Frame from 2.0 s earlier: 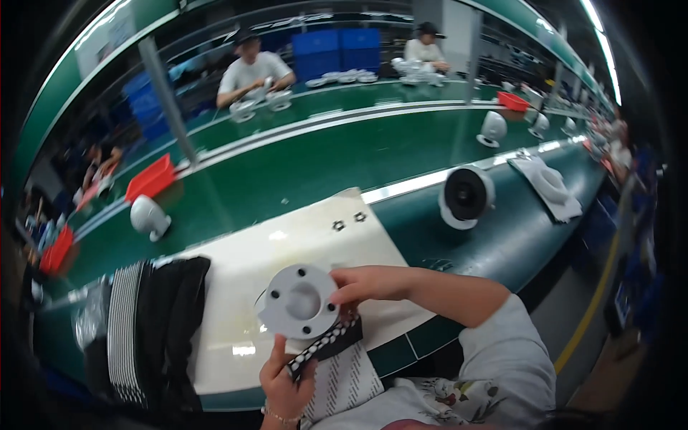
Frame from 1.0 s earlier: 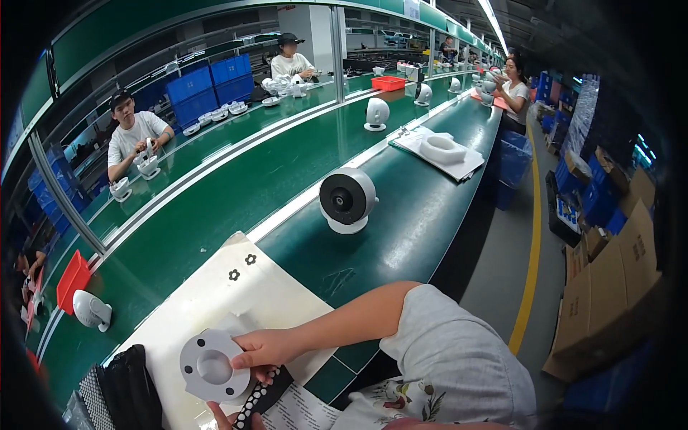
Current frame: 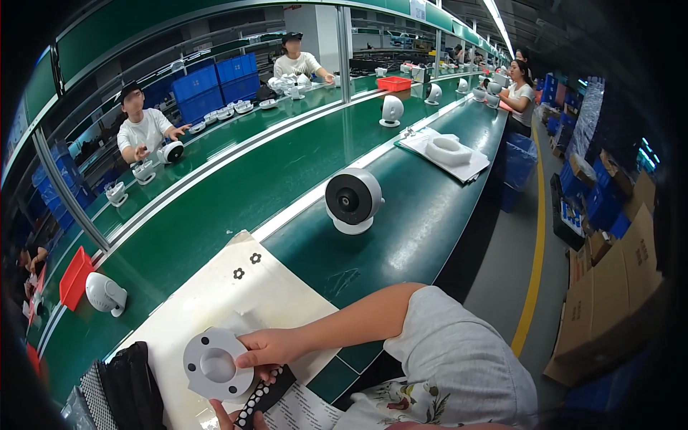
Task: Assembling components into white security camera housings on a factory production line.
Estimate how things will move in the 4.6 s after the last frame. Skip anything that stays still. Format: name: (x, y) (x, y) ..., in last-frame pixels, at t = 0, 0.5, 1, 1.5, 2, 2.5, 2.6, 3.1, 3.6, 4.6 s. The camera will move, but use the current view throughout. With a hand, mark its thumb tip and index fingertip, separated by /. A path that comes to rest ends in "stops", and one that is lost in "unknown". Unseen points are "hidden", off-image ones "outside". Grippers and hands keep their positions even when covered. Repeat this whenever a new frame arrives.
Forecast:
white security camera: (219, 361) (219, 362) (217, 360) (218, 363) (213, 364) (214, 364) (209, 360) (217, 198) (214, 253) (214, 253)
white security camera: (105, 293) (105, 293) (105, 293) (105, 293) (105, 293) (105, 293) (105, 293) (105, 293) (105, 293) (162, 248)
left hand: (258, 412)/(239, 404) (257, 413)/(242, 407) (256, 412)/(243, 405) (254, 414)/(215, 401) (255, 412)/(221, 396) (255, 416)/(244, 406) (256, 419)/(241, 409) (265, 422)/(233, 404) (267, 420)/(245, 407) (261, 416)/(249, 406)
right hand: (236, 360)/(234, 366) (236, 360)/(233, 365) (235, 360)/(231, 364) (235, 361)/(232, 365) (236, 360)/(235, 365) (244, 364)/(236, 365) (241, 348)/(234, 349) (271, 207)/(268, 203) (225, 239)/(219, 229) (203, 222)/(206, 209)

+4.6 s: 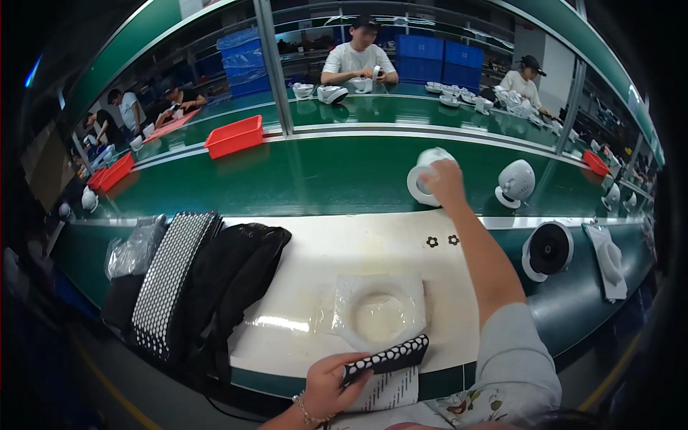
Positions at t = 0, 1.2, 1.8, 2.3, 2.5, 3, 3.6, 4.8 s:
white security camera: (432, 175) (388, 298) stops
black adhesive pad sheet with white backing: (385, 369) (373, 377) (377, 380) (374, 381) (373, 376) (368, 379) (362, 378) (403, 371)
left hand: (367, 371)/(367, 356) (349, 374)/(346, 363) (351, 386)/(345, 382) (348, 383)/(341, 388) (347, 383)/(340, 388) (341, 386)/(332, 388) (330, 386)/(325, 370) (392, 372)/(361, 373)
right hand: (428, 174)/(437, 166) (428, 365)/(426, 314) (413, 367)/(416, 336) (422, 367)/(422, 360) (434, 367)/(437, 350) (423, 367)/(422, 357) (418, 355)/(419, 353) (423, 271)/(431, 206)

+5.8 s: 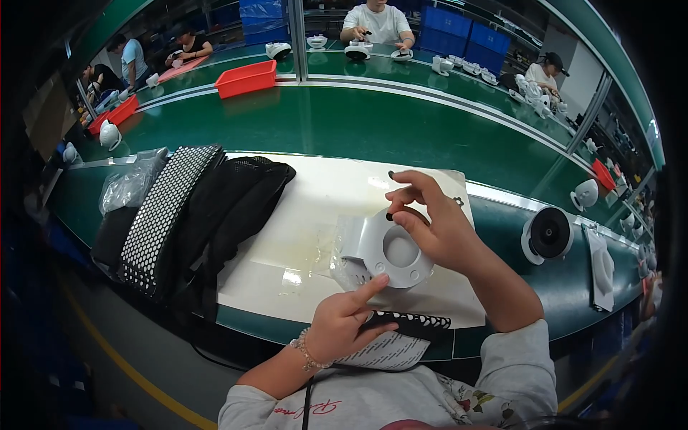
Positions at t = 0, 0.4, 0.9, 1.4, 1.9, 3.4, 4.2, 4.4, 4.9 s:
white security camera: (389, 249) (390, 249) (386, 253) (397, 244) (395, 247) (410, 237) (456, 258) (447, 251) (431, 245)
black adhesive pad sheet with white backing: (400, 331) (399, 330) (395, 330) (387, 332) (388, 334) (395, 341) (407, 356) (380, 347) (399, 329)
left hand: (387, 327)/(353, 325) (390, 324)/(361, 322) (384, 323)/(353, 320) (373, 324)/(362, 296) (375, 324)/(357, 303) (385, 323)/(382, 297) (375, 312)/(382, 300) (362, 318)/(367, 302) (382, 319)/(363, 302)
right hand: (400, 220)/(395, 179) (403, 227)/(397, 199) (400, 241)/(382, 212) (390, 247)/(378, 207) (383, 261)/(377, 214) (386, 312)/(387, 261) (362, 331)/(366, 327) (371, 333)/(377, 326) (435, 270)/(434, 267)

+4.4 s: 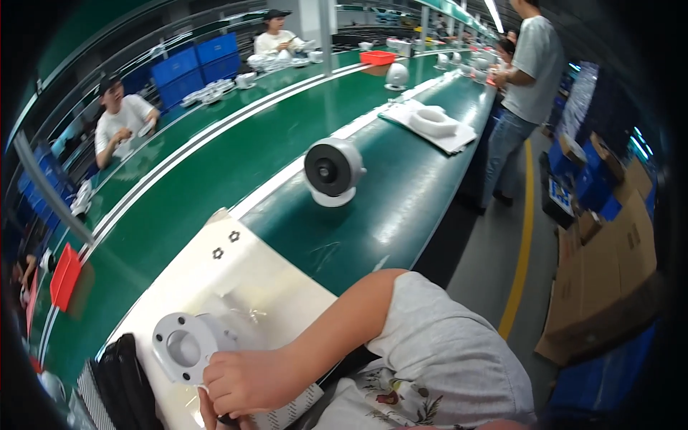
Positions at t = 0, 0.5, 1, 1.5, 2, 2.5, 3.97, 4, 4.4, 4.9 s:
white security camera: (191, 345) (174, 354) (155, 371) (172, 360) (179, 352) (181, 292) (279, 117) stops
white security camera: (332, 171) (332, 171) (332, 171) (332, 171) (332, 171) (332, 171) (337, 163) (335, 170) (206, 331) (204, 337)
black adhesive pad sheet with white backing: (277, 412) (274, 388) (274, 384) (270, 384) (275, 388) (281, 395) (295, 384) (294, 383) (288, 383) (243, 404)
left hand: (240, 407)/(227, 397) (253, 394)/(234, 394) (257, 386)/(243, 396) (251, 386)/(240, 399) (256, 396)/(237, 394) (258, 411)/(237, 404) (279, 391)/(256, 386) (279, 390)/(258, 390) (276, 390)/(260, 383) (226, 406)/(222, 403)
right hand: (243, 421)/(236, 415) (220, 348)/(216, 347) (231, 355)/(227, 350) (231, 341)/(197, 304) (217, 367)/(200, 319) (192, 261)/(193, 272) (342, 199)/(342, 188) (336, 197)/(336, 186) (196, 296)/(189, 287) (252, 374)/(206, 338)

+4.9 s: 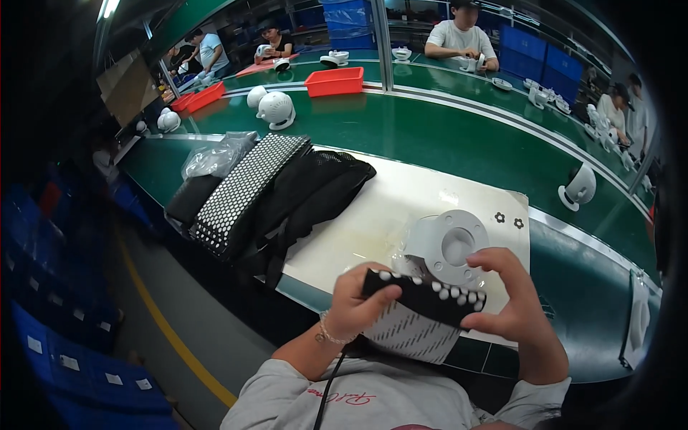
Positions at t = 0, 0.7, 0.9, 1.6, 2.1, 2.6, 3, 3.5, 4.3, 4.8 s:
black adhesive pad sheet with white backing: (419, 307) (432, 301) (430, 295) (434, 301) (444, 313) (461, 310) (457, 313) (440, 316) (442, 321) (441, 324)
left hand: (402, 292)/(399, 286) (410, 299)/(403, 285) (411, 293)/(401, 290) (403, 286)/(399, 276) (421, 302)/(406, 301) (446, 306)/(432, 305) (442, 311)/(435, 306) (432, 306)/(424, 295) (431, 307)/(425, 295) (433, 312)/(425, 303)
right hand: (466, 307)/(477, 255) (460, 298)/(489, 243) (462, 294)/(477, 236) (459, 301)/(458, 269) (461, 307)/(462, 299) (475, 301)/(483, 279) (462, 308)/(486, 293) (478, 272)/(499, 240) (482, 241)/(492, 198) (462, 237)/(466, 206)

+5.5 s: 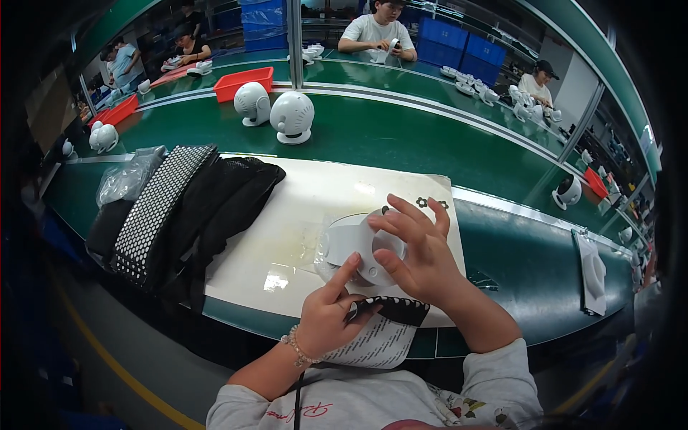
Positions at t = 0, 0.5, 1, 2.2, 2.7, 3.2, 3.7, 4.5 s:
white security camera: (365, 250) (369, 248) (360, 247) (361, 244) (361, 241) (403, 184) (478, 160) (491, 166)
white security camera: (291, 116) (291, 116) (291, 116) (291, 116) (291, 116) (291, 116) (291, 116) (339, 115)
black adhesive pad sheet with white backing: (384, 320) (378, 319) (361, 321) (373, 318) (375, 319) (345, 320) stops
left hand: (370, 309)/(361, 297) (368, 304)/(356, 299) (363, 303)/(354, 296) (362, 304)/(351, 296) (361, 307)/(347, 300) (331, 313)/(323, 305) stops
right hand: (383, 254)/(388, 216) (389, 263)/(393, 239) (374, 281)/(372, 269) (398, 275)/(398, 269) (403, 268)/(408, 240) (436, 200)/(432, 187) (464, 184)/(464, 178) (401, 148)/(406, 144)

